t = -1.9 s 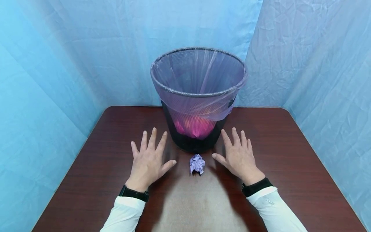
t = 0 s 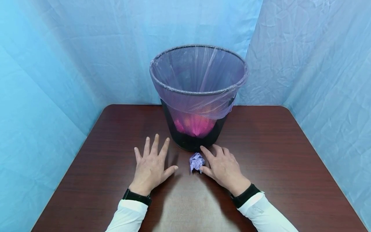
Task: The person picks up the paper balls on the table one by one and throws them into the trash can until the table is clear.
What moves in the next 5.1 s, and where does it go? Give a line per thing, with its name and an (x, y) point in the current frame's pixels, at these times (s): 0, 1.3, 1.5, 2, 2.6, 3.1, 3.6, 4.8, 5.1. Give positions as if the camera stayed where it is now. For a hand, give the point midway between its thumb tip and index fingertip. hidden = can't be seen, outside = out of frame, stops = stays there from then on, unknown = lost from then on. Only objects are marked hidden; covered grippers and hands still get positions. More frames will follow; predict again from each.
crumpled purple paper ball: (197, 162) (196, 163) (196, 163) (198, 164) (206, 153) (214, 145) (223, 137) (238, 111) (241, 105)
right hand: (202, 157) (193, 162) (194, 162) (200, 162) (208, 152) (217, 145) (225, 138) (240, 112) (244, 105)

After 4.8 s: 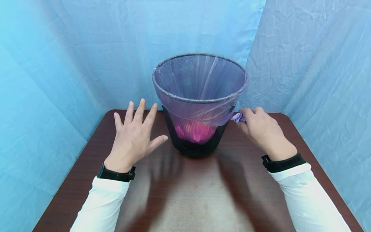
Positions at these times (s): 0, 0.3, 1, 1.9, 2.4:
crumpled purple paper ball: (239, 117) (242, 111) (250, 100) (263, 78) (255, 68)
right hand: (241, 118) (244, 112) (252, 99) (263, 78) (257, 66)

